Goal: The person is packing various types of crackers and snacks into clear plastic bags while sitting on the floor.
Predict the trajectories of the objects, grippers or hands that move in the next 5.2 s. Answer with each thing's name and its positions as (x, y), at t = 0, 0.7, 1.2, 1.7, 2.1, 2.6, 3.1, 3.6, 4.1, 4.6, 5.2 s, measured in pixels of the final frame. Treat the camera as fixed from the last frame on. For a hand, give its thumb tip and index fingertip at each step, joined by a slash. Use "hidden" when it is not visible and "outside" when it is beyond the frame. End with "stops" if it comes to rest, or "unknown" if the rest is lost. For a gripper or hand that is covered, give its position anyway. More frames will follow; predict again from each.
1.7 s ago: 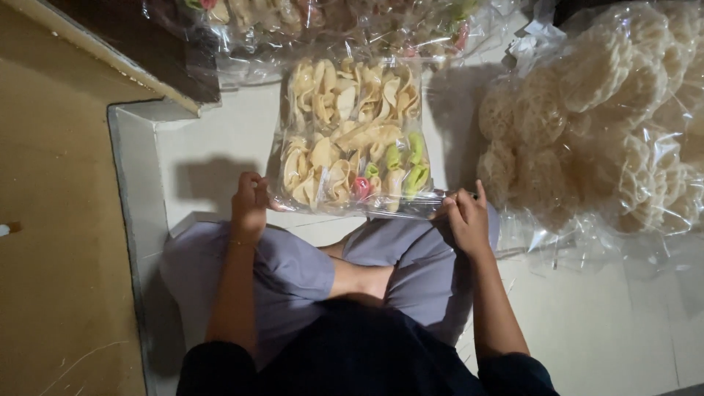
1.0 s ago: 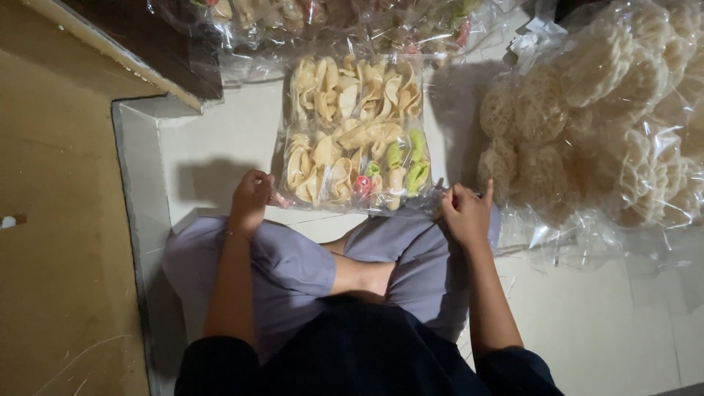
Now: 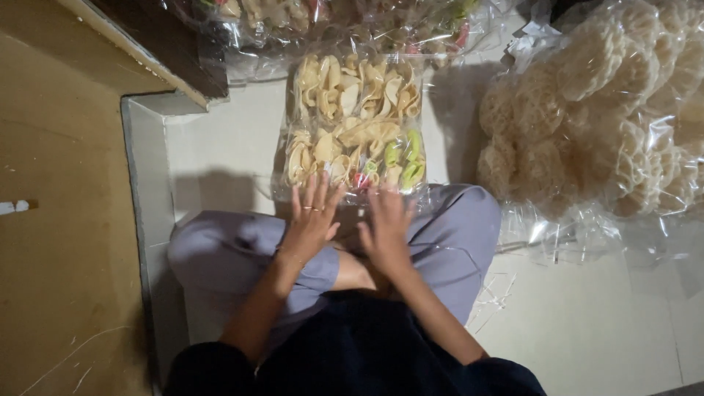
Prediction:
clear bag of yellow, green and pink crackers: (354, 124) (356, 124) (356, 123) (346, 127) (340, 128) (349, 125) (346, 121) (339, 129) (326, 136) stops
left hand: (331, 221)/(341, 183) (322, 213)/(323, 167) (329, 214)/(344, 171) (327, 205)/(324, 168) (326, 211)/(322, 171) (332, 211)/(327, 170) (332, 208)/(324, 167) (326, 213)/(321, 173) (321, 215)/(314, 177) (320, 214)/(311, 177) (312, 213)/(282, 169)
right hand: (364, 221)/(374, 189) (361, 227)/(375, 186) (360, 229)/(369, 192) (365, 226)/(385, 188) (374, 223)/(401, 187) (381, 217)/(407, 183) (384, 218)/(409, 182) (376, 222)/(398, 186) (369, 227)/(389, 191) (346, 232)/(372, 191) (379, 181)/(404, 172)

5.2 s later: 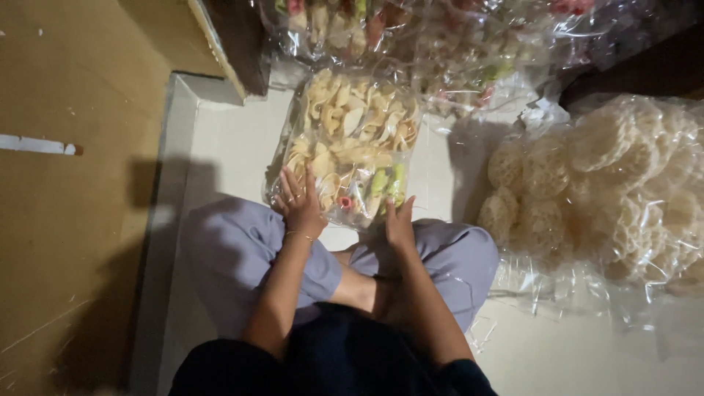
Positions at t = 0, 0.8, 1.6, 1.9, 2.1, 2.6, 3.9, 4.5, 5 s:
clear bag of yellow, green and pink crackers: (349, 146) (360, 151) (360, 149) (362, 142) (361, 141) (365, 142) (383, 158) (383, 177) (408, 192)
left hand: (321, 214)/(306, 165) (305, 155)/(289, 162) (339, 168)/(317, 138) (363, 162)/(353, 128) (362, 162)/(352, 128) (357, 158)/(349, 125) (345, 173)/(323, 163) (344, 200)/(355, 196) (327, 188)/(329, 181)
right hand: (391, 197)/(413, 195) (429, 199)/(421, 193) (400, 180)/(420, 161) (368, 164)/(385, 141) (367, 163)/(384, 139) (367, 163)/(384, 139) (384, 234)/(380, 226) (405, 232)/(429, 224) (439, 247)/(467, 237)

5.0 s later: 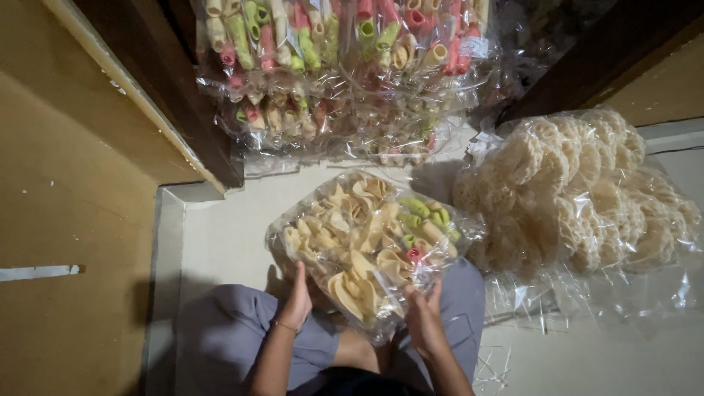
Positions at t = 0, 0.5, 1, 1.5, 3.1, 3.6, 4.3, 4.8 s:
clear bag of yellow, green and pink crackers: (372, 250) (412, 243) (462, 187) (579, 100) outside outside hidden hidden
left hand: (299, 264)/(302, 257) (299, 263)/(288, 254) (303, 262)/(286, 255) (323, 274)/(297, 257) unknown
right hand: (408, 293)/(436, 276) (491, 319)/(497, 276) (541, 306)/(535, 269) (644, 238)/(640, 216) (516, 20)/(570, 20) (511, 50)/(498, 61) (339, 323)/(335, 306) (381, 334)/(374, 311)

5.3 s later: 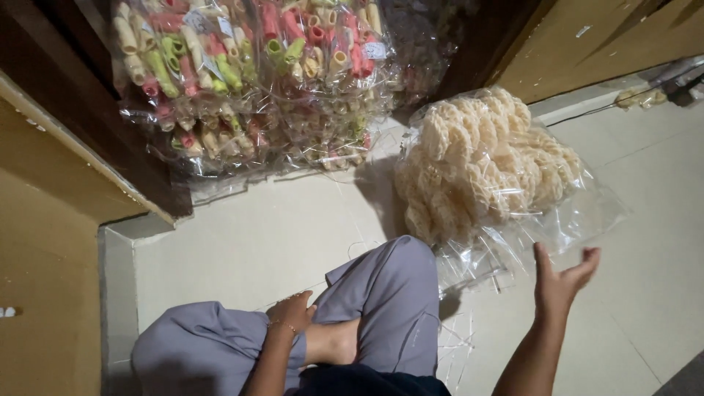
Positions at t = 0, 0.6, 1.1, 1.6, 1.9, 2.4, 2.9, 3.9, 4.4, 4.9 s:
clear bag of round white lattice crackers: (497, 156) (486, 162) (444, 195) (392, 226) (314, 251) (287, 239) (287, 237) (286, 230) stops
left hand: (312, 307)/(309, 293) (314, 304)/(310, 293) (341, 262)/(342, 254) (339, 289)/(337, 272) (282, 304)/(280, 302) (245, 287)/(254, 282) (251, 273)/(250, 282) (269, 319)/(239, 291) (267, 321)/(243, 291) (266, 323)/(247, 292)
right hand: (536, 248)/(586, 248) (446, 240)/(450, 241) (377, 277)/(381, 270) (340, 339)/(342, 332) (294, 354)/(286, 340) (317, 335)/(311, 309) (299, 306)/(298, 285) (296, 301)/(292, 276) (299, 289)/(298, 270) (306, 287)/(307, 263)

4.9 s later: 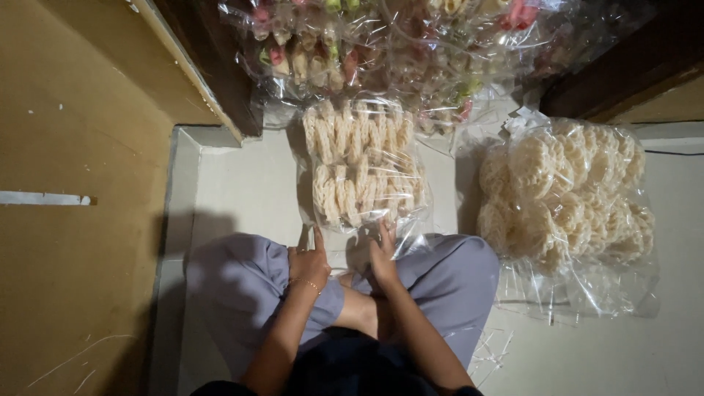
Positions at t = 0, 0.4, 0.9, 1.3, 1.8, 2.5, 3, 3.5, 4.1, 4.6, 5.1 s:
left hand: (324, 264)/(313, 227) (327, 263)/(314, 230) (327, 262)/(316, 230) (328, 267)/(318, 233) (333, 270)/(321, 236) (333, 268)/(320, 228) (332, 265)/(319, 233) (332, 264)/(322, 231) (331, 270)/(316, 234) (333, 261)/(317, 232) (334, 252)/(317, 230)
right hand: (371, 242)/(379, 219) (363, 252)/(370, 236) (343, 229)/(358, 221) (343, 222)/(353, 226) (326, 238)/(339, 220) (338, 239)/(338, 223) (341, 241)/(349, 242) (349, 234)/(351, 239) (331, 274)/(334, 268) (333, 272)/(336, 261) (336, 267)/(338, 263)

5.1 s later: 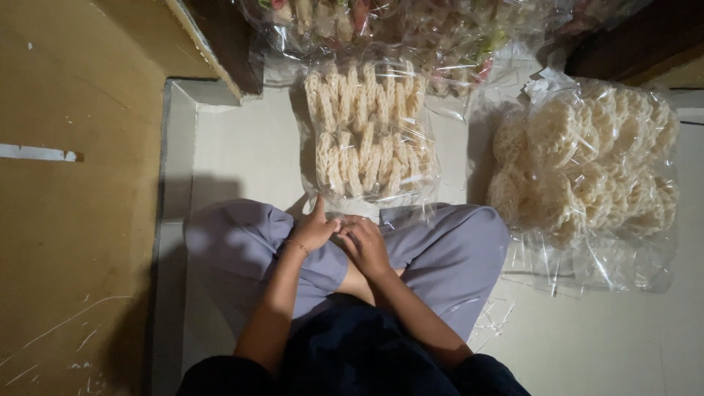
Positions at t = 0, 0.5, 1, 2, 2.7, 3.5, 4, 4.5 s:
left hand: (338, 221)/(319, 197) (338, 221)/(321, 198) (343, 228)/(325, 197) (337, 232)/(322, 195) stops
right hand: (339, 236)/(341, 232) (337, 236)/(341, 234) (338, 244)/(342, 240) (340, 246)/(346, 244) (343, 244)/(349, 243) (395, 235)/(394, 238) stops

